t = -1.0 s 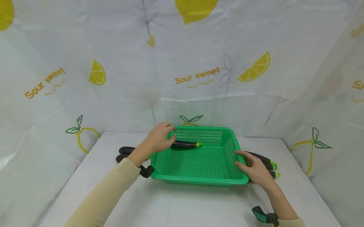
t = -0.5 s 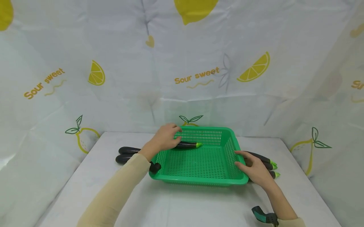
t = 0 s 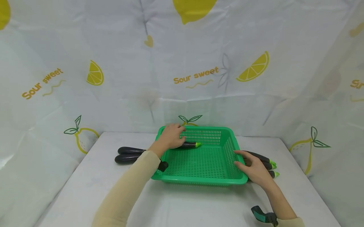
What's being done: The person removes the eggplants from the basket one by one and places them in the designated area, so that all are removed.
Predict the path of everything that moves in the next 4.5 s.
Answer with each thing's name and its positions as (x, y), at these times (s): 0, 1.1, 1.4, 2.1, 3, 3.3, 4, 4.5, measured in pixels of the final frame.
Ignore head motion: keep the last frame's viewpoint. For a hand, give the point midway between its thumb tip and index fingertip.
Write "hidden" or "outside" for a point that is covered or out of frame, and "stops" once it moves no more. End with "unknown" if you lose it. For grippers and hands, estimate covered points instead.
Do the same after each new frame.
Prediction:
dark purple eggplant with green stem: (184, 145) (184, 145) (185, 145) (185, 147) (182, 147) (180, 145) (177, 140) (173, 140)
left hand: (190, 135) (193, 141) (193, 143) (194, 146) (193, 145) (191, 143) (185, 141) (180, 142)

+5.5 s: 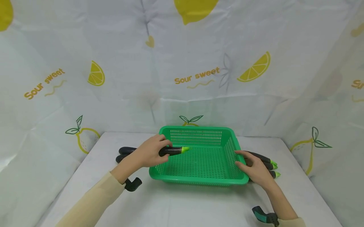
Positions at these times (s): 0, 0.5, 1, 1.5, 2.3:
dark purple eggplant with green stem: (167, 151) (152, 151) (142, 150) (136, 153) (136, 165)
left hand: (174, 153) (158, 153) (146, 152) (140, 155) (141, 166)

